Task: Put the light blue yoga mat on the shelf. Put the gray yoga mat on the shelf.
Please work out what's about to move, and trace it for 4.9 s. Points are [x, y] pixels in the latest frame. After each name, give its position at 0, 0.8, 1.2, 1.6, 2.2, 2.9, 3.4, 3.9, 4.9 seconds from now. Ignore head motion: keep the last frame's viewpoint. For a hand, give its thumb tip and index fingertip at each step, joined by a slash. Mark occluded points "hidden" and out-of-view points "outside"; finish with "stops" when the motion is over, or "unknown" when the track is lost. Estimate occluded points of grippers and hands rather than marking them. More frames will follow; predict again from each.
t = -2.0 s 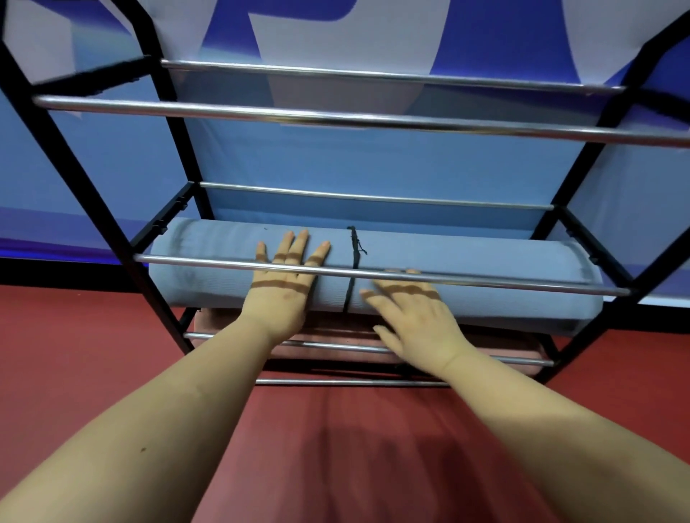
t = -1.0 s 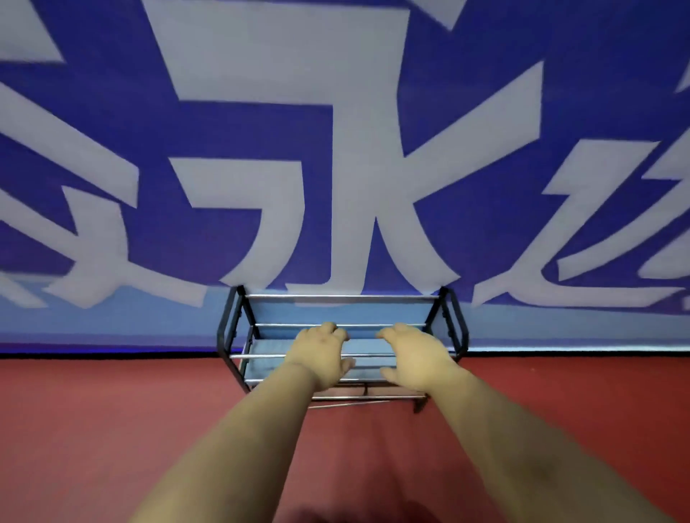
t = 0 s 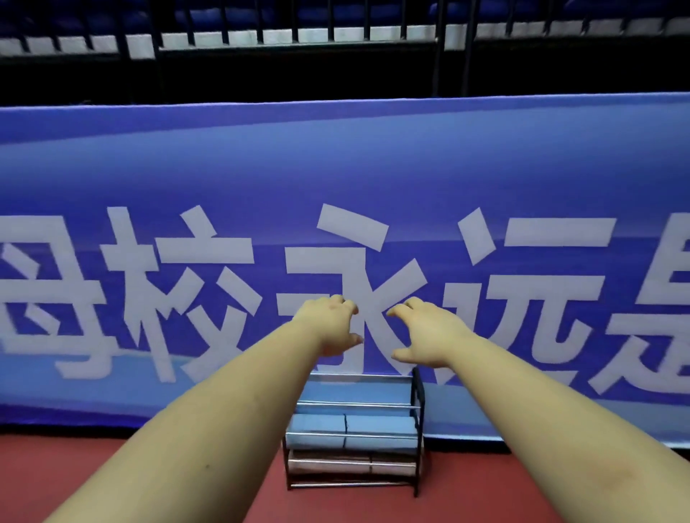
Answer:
left hand: [364, 333]/[358, 303] outside unknown
right hand: [387, 350]/[384, 304] outside unknown

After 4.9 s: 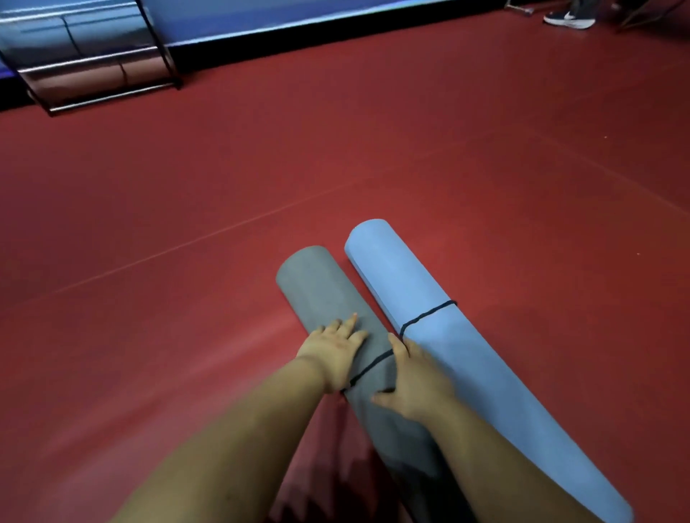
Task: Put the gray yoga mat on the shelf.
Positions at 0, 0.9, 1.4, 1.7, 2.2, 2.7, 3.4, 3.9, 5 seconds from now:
rolled gray yoga mat: [375, 377] [319, 391] [204, 436] [207, 425] [197, 412] outside outside outside outside
left hand: [350, 374]/[369, 323] [283, 408]/[302, 344] [156, 490]/[136, 413] [140, 496]/[147, 396] [120, 484]/[116, 392] outside outside unknown
right hand: [367, 393]/[390, 330] [306, 441]/[304, 355] [198, 483]/[149, 418] [219, 480]/[197, 384] [228, 455]/[216, 364] [21, 485]/outside outside unknown

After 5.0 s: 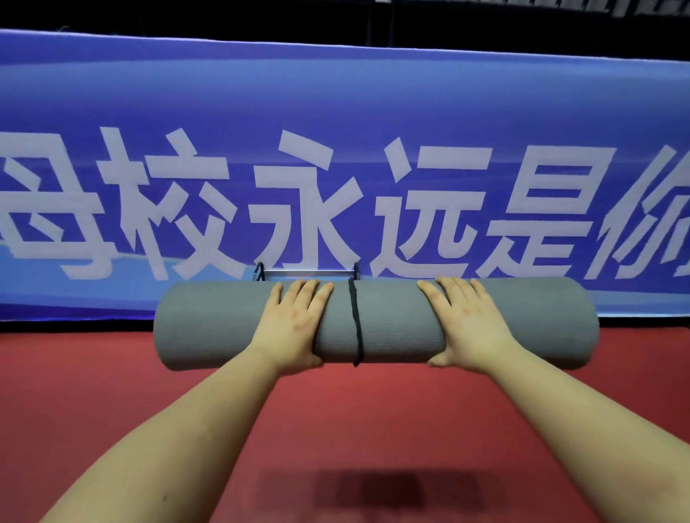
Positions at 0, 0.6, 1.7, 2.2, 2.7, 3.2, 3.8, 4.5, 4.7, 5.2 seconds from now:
rolled gray yoga mat: [369, 321] [391, 242] [418, 224] [428, 251] [425, 285] [416, 286] [408, 285] [406, 285] [401, 285] [380, 286]
left hand: [328, 356]/[330, 276] [365, 266]/[367, 231] [405, 239]/[401, 221] [417, 261]/[413, 245] [415, 294]/[412, 276] [406, 294]/[405, 275] [397, 293]/[396, 274] [397, 293]/[396, 274] [391, 294]/[390, 274] [376, 294]/[374, 274]
right hand: [426, 366]/[421, 280] [420, 264]/[420, 223] [438, 233]/[433, 212] [445, 255]/[440, 237] [444, 296]/[438, 278] [431, 295]/[428, 275] [422, 294]/[418, 274] [421, 294]/[418, 275] [416, 293]/[412, 274] [394, 294]/[391, 275]

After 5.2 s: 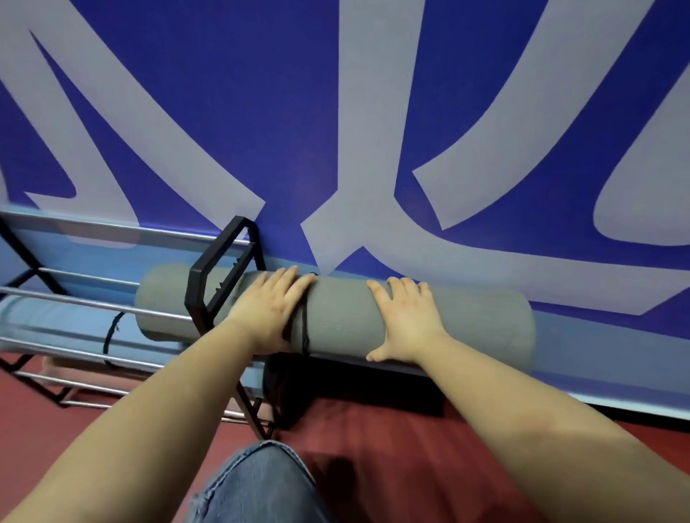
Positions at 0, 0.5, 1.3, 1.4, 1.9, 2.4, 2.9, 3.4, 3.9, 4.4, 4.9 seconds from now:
rolled gray yoga mat: [320, 316] [300, 305] [304, 311] [304, 312] [299, 318] [286, 318] [251, 306] [237, 317] [229, 317] [202, 301] [185, 306]
left hand: [301, 345]/[310, 267] [307, 362]/[317, 286] [322, 343]/[330, 274] [320, 346]/[329, 275] [322, 355]/[335, 294] [307, 347]/[324, 287] [275, 311]/[275, 264] [239, 372]/[248, 366] [187, 363]/[182, 289] [152, 347]/[160, 275] [135, 348]/[140, 282]
right hand: [367, 354]/[372, 276] [345, 344]/[352, 269] [349, 345]/[355, 271] [349, 347]/[355, 273] [346, 364]/[361, 291] [331, 365]/[347, 291] [288, 341]/[305, 272] [274, 345]/[281, 271] [271, 358]/[281, 280] [269, 371]/[285, 293] [160, 371]/[165, 349]

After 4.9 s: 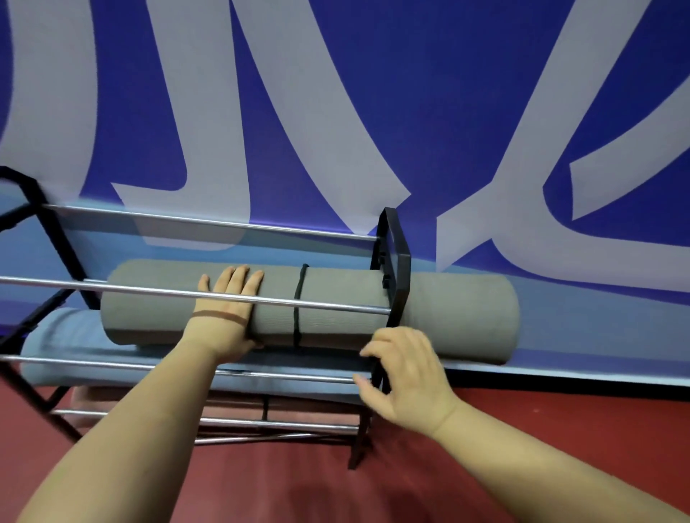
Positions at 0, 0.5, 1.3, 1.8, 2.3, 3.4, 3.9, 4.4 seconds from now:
rolled gray yoga mat: [304, 308] [301, 309] [216, 287] [203, 288] [198, 291] [197, 290] stops
left hand: [254, 360]/[251, 284] [262, 342]/[258, 273] [171, 329]/[170, 255] [161, 329]/[162, 258] [153, 338]/[157, 261] [148, 320]/[148, 255] [147, 318]/[160, 248] [140, 313]/[156, 243]
right hand: [357, 369]/[366, 343] [322, 347]/[317, 271] [241, 325]/[233, 251] [231, 325]/[222, 254] [224, 328]/[217, 255] [243, 351]/[236, 278] [237, 345]/[237, 254] [238, 328]/[242, 248]

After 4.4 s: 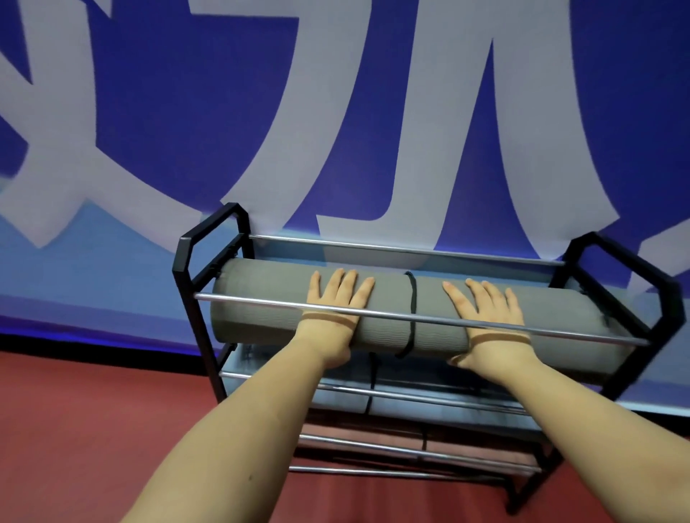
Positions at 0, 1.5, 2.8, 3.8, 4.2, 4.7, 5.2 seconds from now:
rolled gray yoga mat: [413, 315] [399, 316] stops
left hand: [349, 337]/[368, 271] [332, 348]/[367, 312] unknown
right hand: [441, 355]/[446, 275] [434, 414]/[403, 386] unknown

